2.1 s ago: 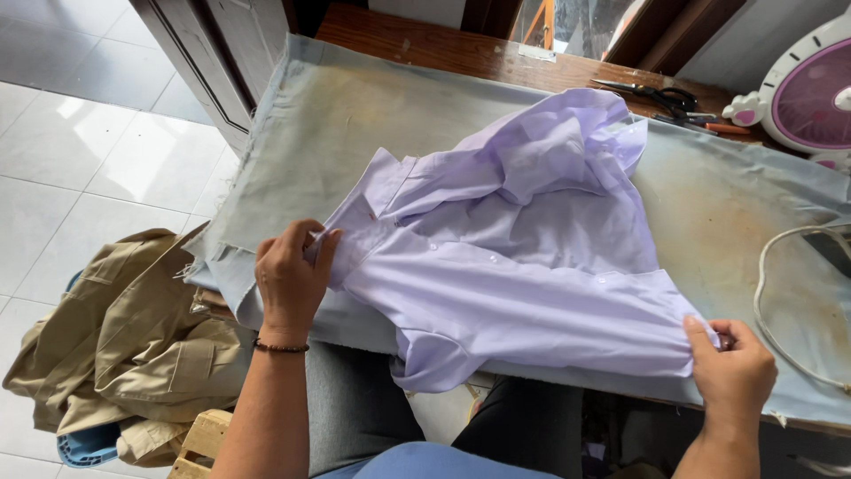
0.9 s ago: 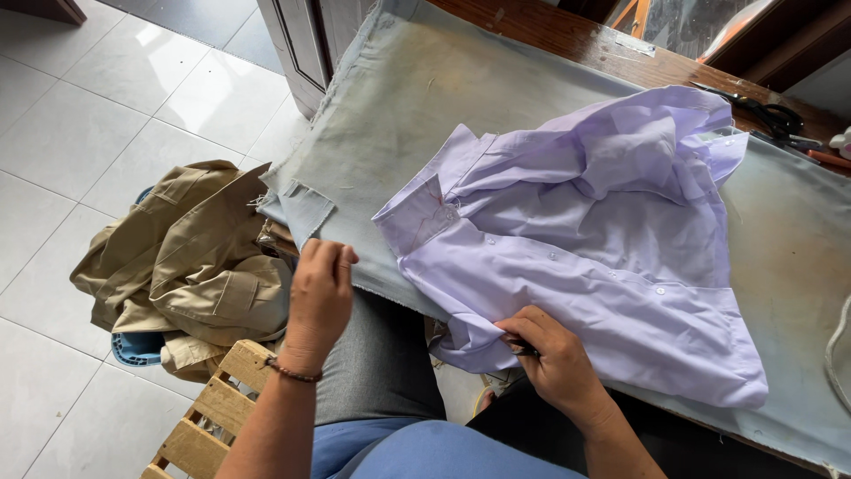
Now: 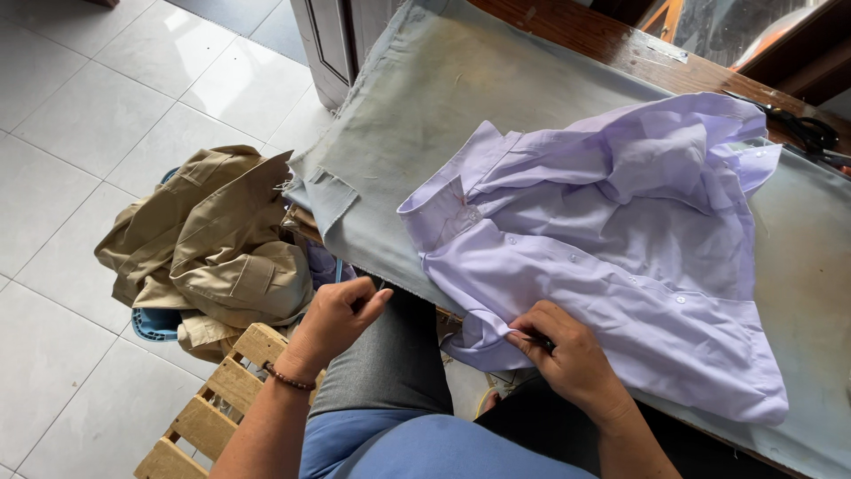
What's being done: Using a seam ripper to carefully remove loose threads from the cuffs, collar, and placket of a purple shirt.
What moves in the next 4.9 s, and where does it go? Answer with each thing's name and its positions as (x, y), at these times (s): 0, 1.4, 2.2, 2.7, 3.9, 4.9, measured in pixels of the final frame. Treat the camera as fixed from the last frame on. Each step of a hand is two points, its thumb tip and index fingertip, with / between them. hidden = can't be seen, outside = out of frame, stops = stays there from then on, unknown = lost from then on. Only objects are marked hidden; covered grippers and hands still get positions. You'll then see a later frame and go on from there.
light purple shirt: (605, 259) (599, 238) (602, 238) (602, 241) (600, 241) (614, 236)
small black thread snips: (539, 339) (460, 221) (433, 224) (435, 211) (444, 253) (532, 195)
left hand: (387, 295)/(357, 310) (402, 216)/(406, 212) (402, 226)/(398, 219) (409, 219)/(397, 194) (403, 214)/(404, 216) (436, 210)/(436, 210)
right hand: (512, 335)/(511, 336) (442, 225)/(439, 201) (426, 222)/(426, 214) (426, 218)/(429, 189) (421, 257)/(427, 235) (488, 189)/(486, 202)

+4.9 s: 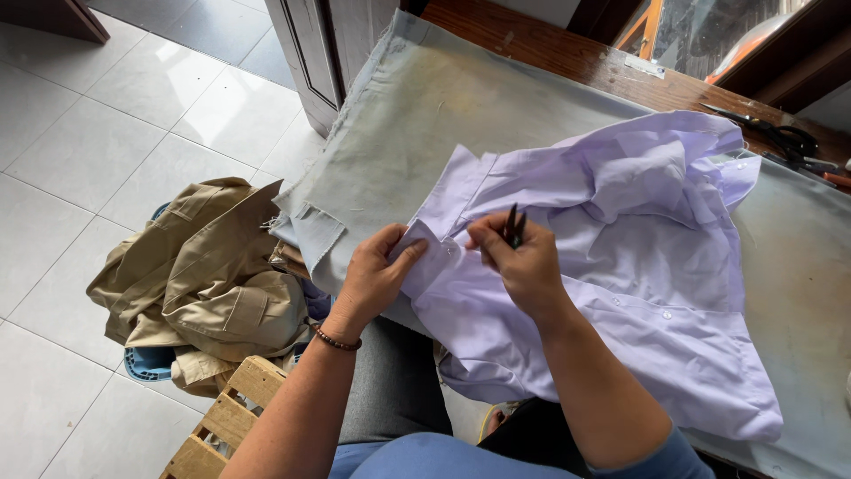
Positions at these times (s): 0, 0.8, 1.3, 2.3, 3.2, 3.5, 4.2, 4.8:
small black thread snips: (515, 229) (481, 299) (478, 292) (506, 302) (561, 285) (554, 338) (552, 341) (542, 347)
left hand: (422, 244)/(423, 244) (442, 286)/(440, 268) (443, 288)/(441, 271) (471, 301)/(458, 282) (474, 312)/(488, 320) (496, 324)/(509, 334) (507, 339)/(512, 348) (509, 347)/(511, 356)
right hand: (471, 224)/(469, 236) (468, 297)/(474, 289) (469, 288)/(470, 281) (493, 300)/(496, 287) (528, 285)/(529, 272) (540, 338)/(543, 322) (541, 338)/(545, 329) (530, 344)/(539, 339)

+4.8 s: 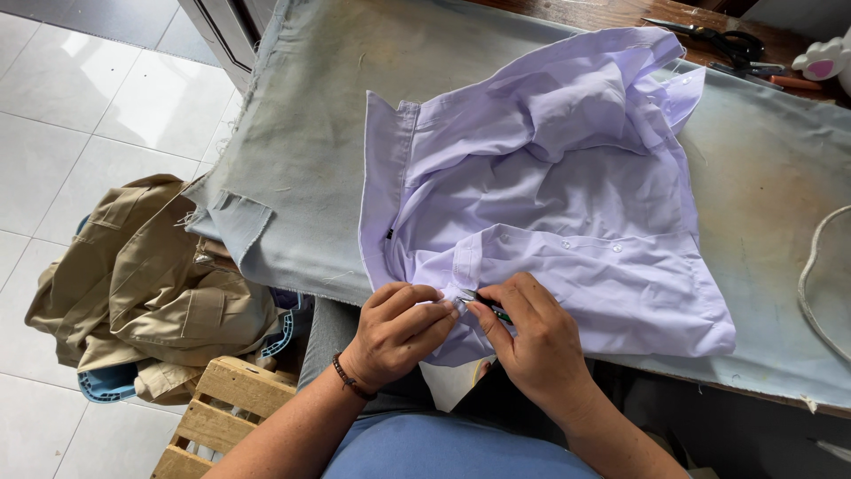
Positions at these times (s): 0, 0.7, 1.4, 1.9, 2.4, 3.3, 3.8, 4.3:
small black thread snips: (488, 305) (483, 309) (483, 310) (541, 273) (540, 268) (544, 305) (487, 315) (494, 320)
left hand: (451, 312)/(454, 321) (449, 314)/(453, 319) (452, 315)/(453, 321) (447, 318)/(455, 324) (458, 325)/(458, 332) (462, 329)/(464, 334) (460, 326)/(471, 326) (461, 326)/(470, 328)
right hand: (475, 304)/(485, 297) (475, 310)/(485, 301) (475, 312)/(483, 304) (512, 263)/(505, 274) (508, 257)/(511, 249) (508, 288)/(501, 283) (490, 320)/(493, 310) (483, 318)/(493, 314)

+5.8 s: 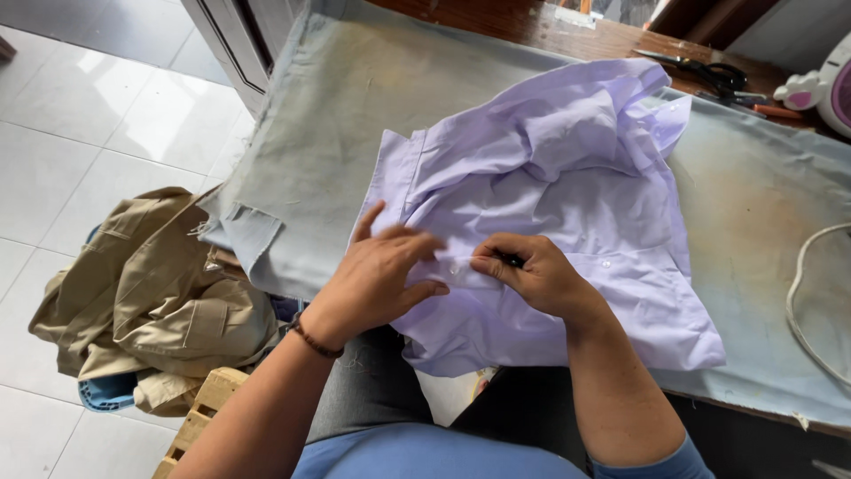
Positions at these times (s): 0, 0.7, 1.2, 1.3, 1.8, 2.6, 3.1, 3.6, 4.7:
small black thread snips: (507, 258) (491, 280) (478, 297) (474, 296) (492, 289) (575, 253) (520, 308) (510, 295) (585, 289)
left hand: (444, 292)/(441, 251) (431, 271)/(440, 282) (438, 279)/(443, 294) (437, 278)/(444, 295) (441, 286)/(448, 290) (476, 288)/(477, 272) (475, 278)/(478, 267) (470, 280)/(469, 264) (544, 309)/(546, 284)
right hand: (470, 262)/(474, 272) (492, 260)/(483, 233) (468, 299)/(469, 286) (466, 299)/(467, 284) (456, 299)/(477, 264) (548, 240)/(565, 222) (509, 307)/(512, 294) (505, 293)/(509, 285) (549, 293)/(556, 292)

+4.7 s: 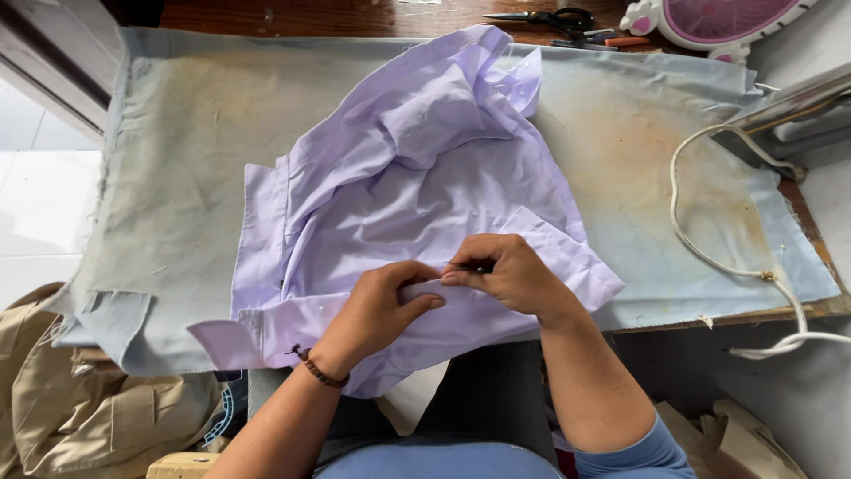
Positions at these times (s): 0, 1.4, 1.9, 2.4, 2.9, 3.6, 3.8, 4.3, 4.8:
small black thread snips: (476, 267) (468, 274) (478, 270) (536, 244) (480, 279) (487, 278) (532, 252) (493, 323) (497, 284)
left hand: (441, 300)/(441, 273) (432, 292)/(437, 279) (461, 301)/(455, 240) (456, 279)/(457, 278) (456, 277)/(458, 278) (457, 302)/(463, 280) (452, 304)/(461, 279) (444, 275)/(459, 270) (443, 302)/(482, 285)
right hand: (444, 281)/(449, 279) (435, 294)/(453, 255) (455, 280)/(462, 275) (520, 239)/(525, 213) (470, 275)/(472, 266) (456, 274)/(461, 267) (507, 246)/(502, 257) (453, 316)/(456, 326) (496, 295)/(473, 269)

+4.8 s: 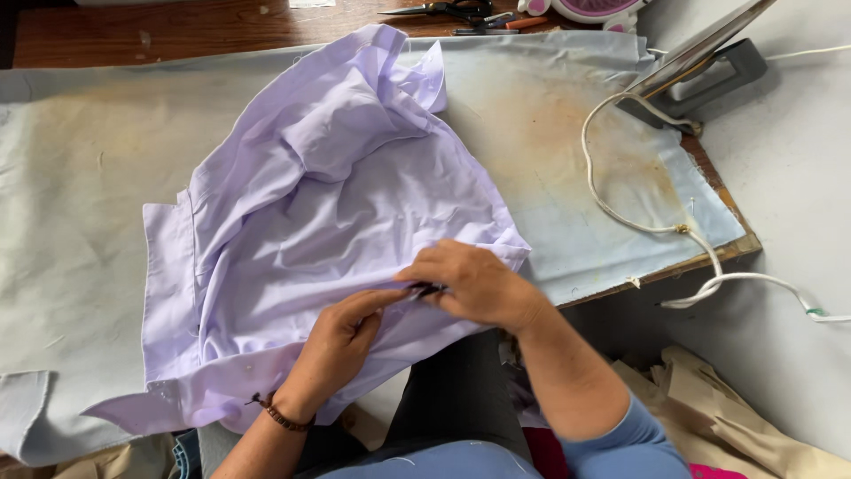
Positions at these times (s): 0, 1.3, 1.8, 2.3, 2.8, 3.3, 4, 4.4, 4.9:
light purple shirt: (326, 237) (335, 188) (339, 192) (318, 133) (319, 168) (293, 222) (268, 232) (266, 230) (298, 213)
small black thread snips: (427, 287) (481, 108) (453, 162) (516, 124) (564, 175) (557, 224) (273, 337) (300, 407) (365, 296)
left hand: (373, 317)/(410, 293) (152, 125)/(150, 135) (210, 95)/(216, 96) (128, 19)/outside (191, 210)/(179, 182) (221, 337)/(220, 325) (211, 370)/(205, 363) (138, 364)/(126, 366) (293, 317)/(296, 319)
right hand: (428, 298)/(399, 277) (464, 128)/(454, 115) (434, 185)/(422, 167) (501, 128)/(493, 112) (542, 180)/(535, 167) (557, 237)/(545, 208) (256, 330)/(264, 331) (264, 451)/(301, 433) (350, 311)/(345, 289)

